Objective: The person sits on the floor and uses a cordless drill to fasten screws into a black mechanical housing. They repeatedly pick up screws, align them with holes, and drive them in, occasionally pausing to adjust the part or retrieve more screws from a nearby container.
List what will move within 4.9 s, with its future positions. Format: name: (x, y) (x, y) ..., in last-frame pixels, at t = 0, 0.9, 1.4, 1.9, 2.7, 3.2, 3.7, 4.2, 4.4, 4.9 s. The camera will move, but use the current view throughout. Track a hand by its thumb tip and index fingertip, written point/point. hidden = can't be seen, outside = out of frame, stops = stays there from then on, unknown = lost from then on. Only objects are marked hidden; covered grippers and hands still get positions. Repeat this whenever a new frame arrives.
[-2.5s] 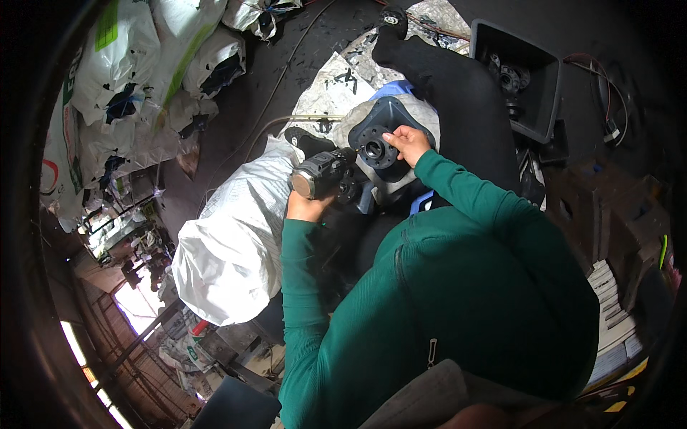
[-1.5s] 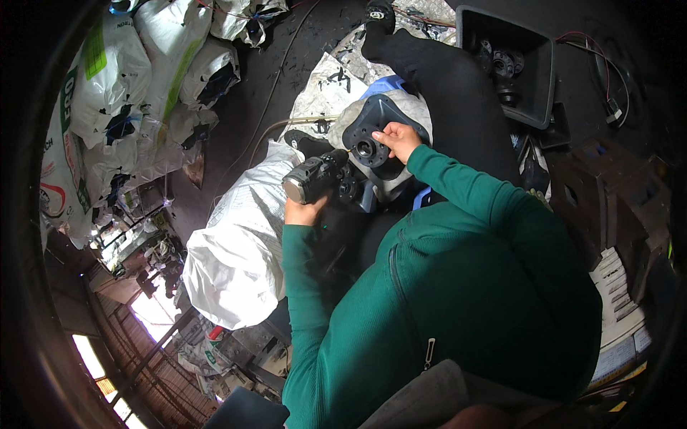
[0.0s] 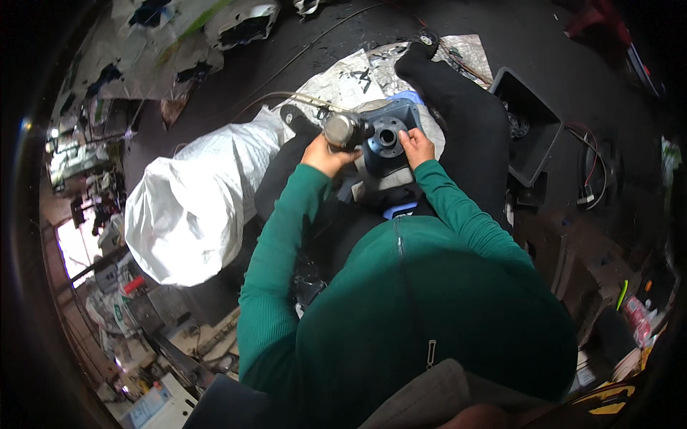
gray cordless drill: (346, 131) (347, 209) (347, 215) (343, 217) (334, 208) (343, 175) (348, 160) (349, 172) (348, 169) (349, 188)
small bunch of silver screws: hidden (409, 164) (399, 166) (396, 171) (401, 175) hidden hidden hidden hidden (427, 157)
left hand: (358, 157)/(345, 136) (360, 227)/(351, 189) (355, 227)/(350, 202) (351, 230)/(347, 201) (337, 223)/(338, 191) (337, 198)/(344, 155) (344, 183)/(351, 145) (347, 191)/(348, 162) (352, 194)/(344, 171) (363, 210)/(352, 172)
right hand: (399, 135)/(407, 141) (408, 152)/(395, 137) (399, 154)/(391, 142) (394, 157)/(388, 150) (398, 155)/(384, 156) (397, 137)/(399, 145) (392, 139)/(398, 148) (392, 142)/(400, 151) (393, 139)/(402, 146) (427, 140)/(414, 140)

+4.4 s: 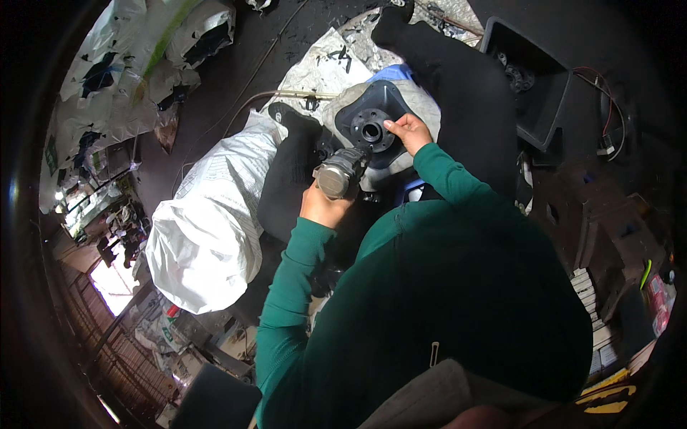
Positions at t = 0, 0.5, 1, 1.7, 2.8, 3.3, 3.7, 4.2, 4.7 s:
gray cordless drill: (340, 173) (346, 182) (359, 188) (340, 197) (350, 170) (352, 144) (343, 160) (328, 182) (335, 196)
small bunch of silver screws: hidden (424, 137) (410, 158) (414, 164) hidden hidden hidden hidden hidden
left hand: (350, 199)/(337, 175) (360, 221)/(340, 184) (372, 230)/(357, 192) (356, 228)/(348, 199) (357, 183)/(358, 145) (358, 181)/(355, 153) (359, 206)/(363, 182) (341, 226)/(346, 204) (337, 241)/(341, 214)
right hand: (384, 123)/(395, 129) (420, 119)/(406, 120) (415, 131)/(386, 141) (402, 150)/(394, 147) (383, 147)/(391, 153) (384, 144)/(387, 145) (404, 148)/(394, 116) (395, 172)/(373, 144) (404, 184)/(370, 162)

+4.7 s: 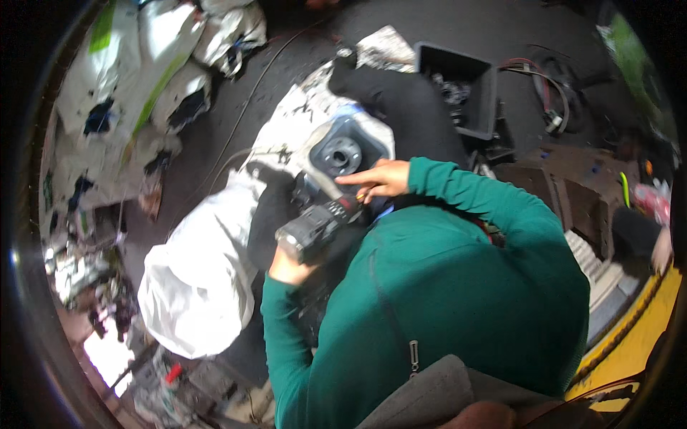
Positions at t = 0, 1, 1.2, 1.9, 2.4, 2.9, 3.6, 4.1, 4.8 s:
gray cordless drill: (315, 227) (305, 172) (309, 177) (334, 220) (347, 280) (350, 260) stops
black square housing with round flange: (347, 153) (345, 154) (344, 155) (346, 152) (283, 310) (281, 294) hidden hidden hidden
black square housing: hidden hidden hidden hidden hidden hidden (206, 284) (303, 196) (345, 162)
round black flange with holes: hidden hidden hidden hidden hidden hidden hidden (452, 106) (451, 74)
left hand: (321, 255)/(320, 227) (312, 189)/(304, 169) (315, 187)/(309, 168) (333, 238)/(318, 201) (371, 260)/(353, 249) (187, 283)/(181, 281) (178, 284)/(175, 286) (294, 194)/(288, 165) (338, 289)/(322, 259)
right hand: (372, 195)/(339, 180) (344, 160)/(341, 151) (343, 161)/(340, 152) (348, 147)/(344, 135) (293, 303)/(283, 312) (300, 289)/(292, 290) (494, 112)/(495, 104) (449, 114)/(449, 102) (457, 77)/(461, 75)

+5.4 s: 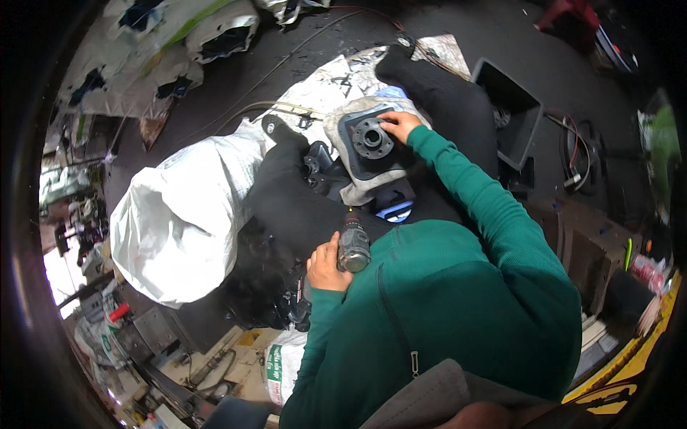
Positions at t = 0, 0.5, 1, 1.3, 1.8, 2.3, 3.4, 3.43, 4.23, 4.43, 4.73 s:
gray cordless drill: (353, 245) (334, 247) (344, 247) (348, 243) (343, 238) (341, 234) (363, 241) (363, 242) (303, 238) (310, 234) (334, 230)
handful of silver screws: hidden hidden hidden hidden hidden hidden hidden hidden (496, 176) (501, 179) (490, 155)
left hand: (344, 269)/(336, 233) (337, 259)/(323, 237) (340, 266)/(331, 236) (350, 261)/(335, 234) (346, 256)/(331, 235) (338, 256)/(328, 234) (356, 261)/(343, 226) (357, 262)/(344, 227) (326, 263)/(305, 221) (333, 261)/(313, 216) (359, 249)/(339, 198)
right hand: (380, 128)/(380, 118) (514, 185)/(512, 185) (464, 165)/(465, 165) (464, 161)/(466, 161) (459, 165)/(460, 164) (457, 171)/(458, 170) (485, 158)/(479, 158) (486, 158)/(481, 158) (498, 164)/(491, 160) (505, 165)/(495, 161) (494, 136)/(491, 143)

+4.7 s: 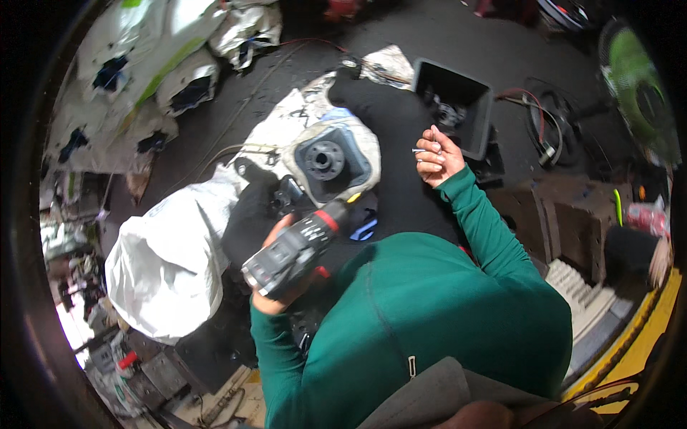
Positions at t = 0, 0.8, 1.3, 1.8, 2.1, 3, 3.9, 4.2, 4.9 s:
gray cordless drill: (292, 252) (286, 236) (268, 233) (265, 195) (272, 181) (264, 166) (276, 177) (277, 171) (296, 217)
handful of silver screws: (435, 149) (361, 168) (355, 164) hidden hidden hidden hidden hidden (361, 165)
left hand: (314, 265)/(286, 220) (307, 255)/(283, 214) (287, 249)/(266, 213) (281, 214)/(269, 197) (284, 201)/(273, 180) (274, 188)/(269, 168) (279, 199)/(275, 180) (287, 192)/(278, 176) (313, 233)/(306, 205)
right hand: (436, 129)/(432, 137) (351, 139)/(358, 149) (346, 146)/(340, 155) (347, 147)/(348, 154) (334, 159)/(342, 164) (315, 150)/(323, 154) (323, 153)/(339, 156) (323, 152)/(339, 153) (355, 147)/(334, 149)

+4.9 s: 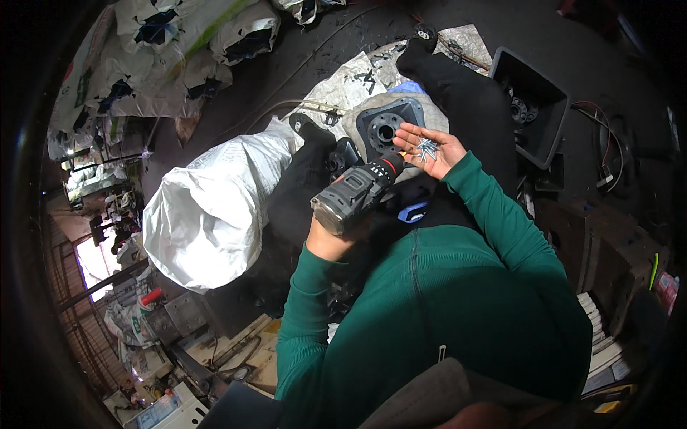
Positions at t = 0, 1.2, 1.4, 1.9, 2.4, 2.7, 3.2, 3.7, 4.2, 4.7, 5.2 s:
gray cordless drill: (353, 195) (331, 182) (332, 174) (352, 159) (350, 161) (350, 165) (360, 204) (362, 209) (353, 209) (346, 198) (357, 168)
handful of silver screws: (427, 149) (428, 171) (426, 165) (423, 150) (421, 154) (422, 152) (436, 154) (426, 159) (416, 157) (422, 157) hidden
left hand: (368, 214)/(366, 184) (342, 205)/(338, 177) (341, 196)/(337, 170) (341, 178)/(351, 142) (346, 174)/(354, 144) (347, 183)/(349, 155) (371, 219)/(373, 187) (371, 227)/(371, 193) (357, 226)/(360, 192) (347, 214)/(353, 179) (358, 187)/(361, 152)
right hand: (424, 130)/(401, 126) (417, 154)/(408, 156) (417, 144)/(411, 146) (404, 143)/(405, 146) (403, 145)/(405, 149) (403, 146)/(406, 147) (436, 131)/(415, 131) (425, 132)/(402, 132) (414, 132)/(392, 134) (422, 132)/(405, 133) (404, 153)/(403, 156)

